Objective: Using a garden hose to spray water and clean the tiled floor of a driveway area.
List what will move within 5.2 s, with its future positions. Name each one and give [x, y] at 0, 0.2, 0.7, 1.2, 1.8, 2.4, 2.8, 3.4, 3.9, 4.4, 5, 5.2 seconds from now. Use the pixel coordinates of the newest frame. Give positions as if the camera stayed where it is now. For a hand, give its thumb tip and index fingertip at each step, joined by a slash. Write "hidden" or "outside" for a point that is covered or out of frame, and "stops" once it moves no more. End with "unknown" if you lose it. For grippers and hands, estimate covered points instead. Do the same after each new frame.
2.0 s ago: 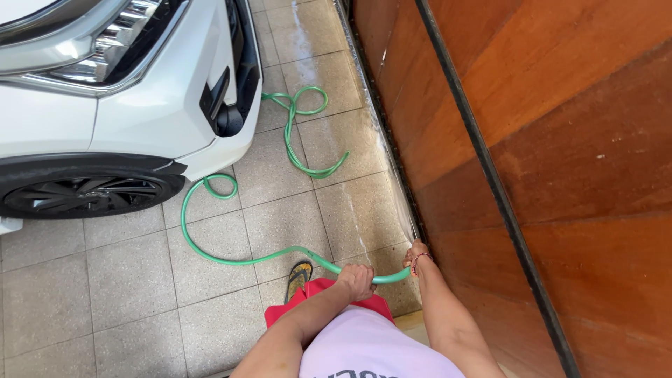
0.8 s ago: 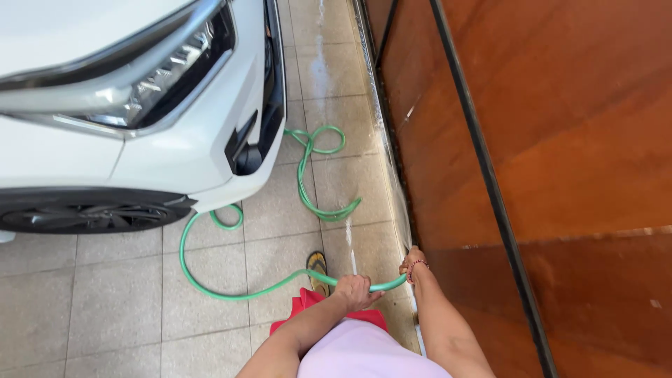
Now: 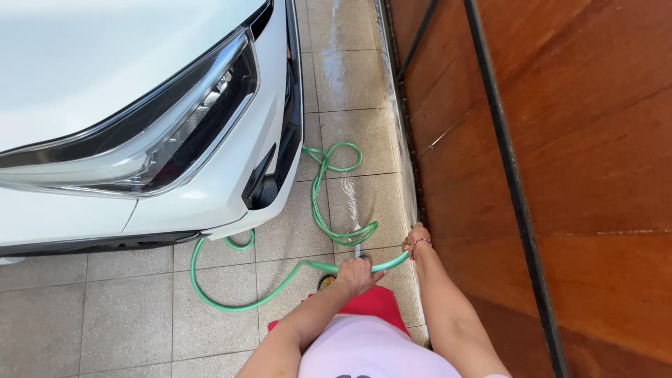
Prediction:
green garden hose: [311, 264] [314, 258] [323, 238] [332, 235] [335, 236] [314, 255] [285, 288] [275, 303] [289, 333] [290, 327] stops
left hand: [384, 273]/[364, 268] [388, 260]/[367, 257] [401, 239]/[379, 239] [407, 226]/[385, 231] [411, 222]/[390, 229] [387, 263]/[366, 263] [340, 333]/[327, 317] outside outside outside outside outside
right hand: [416, 227]/[407, 233] [417, 212]/[408, 220] [422, 193]/[415, 201] [426, 177]/[419, 187] [429, 169]/[421, 178] [417, 209]/[407, 218] [390, 285]/[377, 292] outside outside outside outside outside

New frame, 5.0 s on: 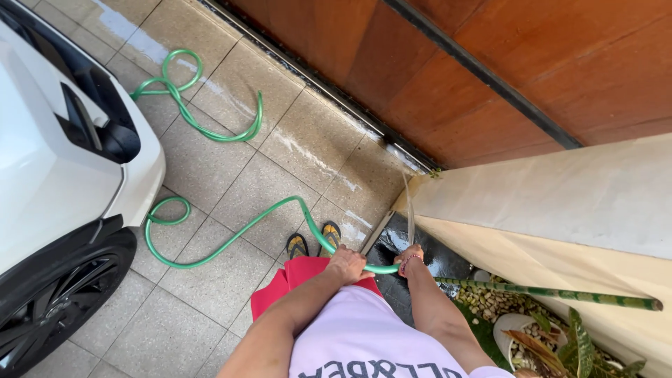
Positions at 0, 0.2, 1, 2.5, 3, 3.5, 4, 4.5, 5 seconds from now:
green garden hose: [300, 201] [300, 199] [293, 197] [291, 206] [291, 227] [268, 179] [255, 186] [226, 170] [204, 109]
left hand: [374, 275]/[358, 264] [374, 271]/[359, 259] [373, 263]/[357, 252] [368, 252]/[350, 249] [365, 219]/[353, 228] [314, 150]/[308, 164] [287, 102]/[283, 118] [242, 72]/[238, 94] [191, 12]/[195, 40]
right hand: [409, 275]/[405, 272] [404, 266]/[406, 263] [412, 234]/[401, 238] [391, 204]/[385, 215] [366, 153]/[371, 159] [323, 80]/[327, 77] [285, 60]/[283, 57] [249, 38]/[254, 52] [223, 8]/[223, 14]

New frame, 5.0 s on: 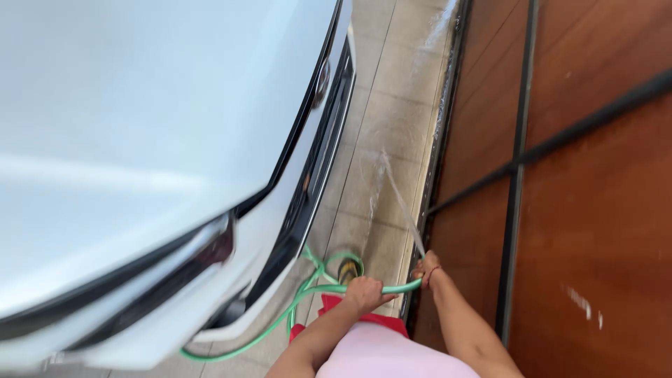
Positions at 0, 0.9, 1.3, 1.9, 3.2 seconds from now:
green garden hose: [320, 289] [388, 204] [403, 125] [378, 62] outside
left hand: [398, 297]/[376, 294] [460, 170]/[436, 179] [467, 86]/[445, 98] [438, 11]/[421, 24] outside
right hand: [430, 246]/[424, 248] [467, 158]/[464, 162] [482, 84]/[473, 87] [466, 43]/[455, 46] outside

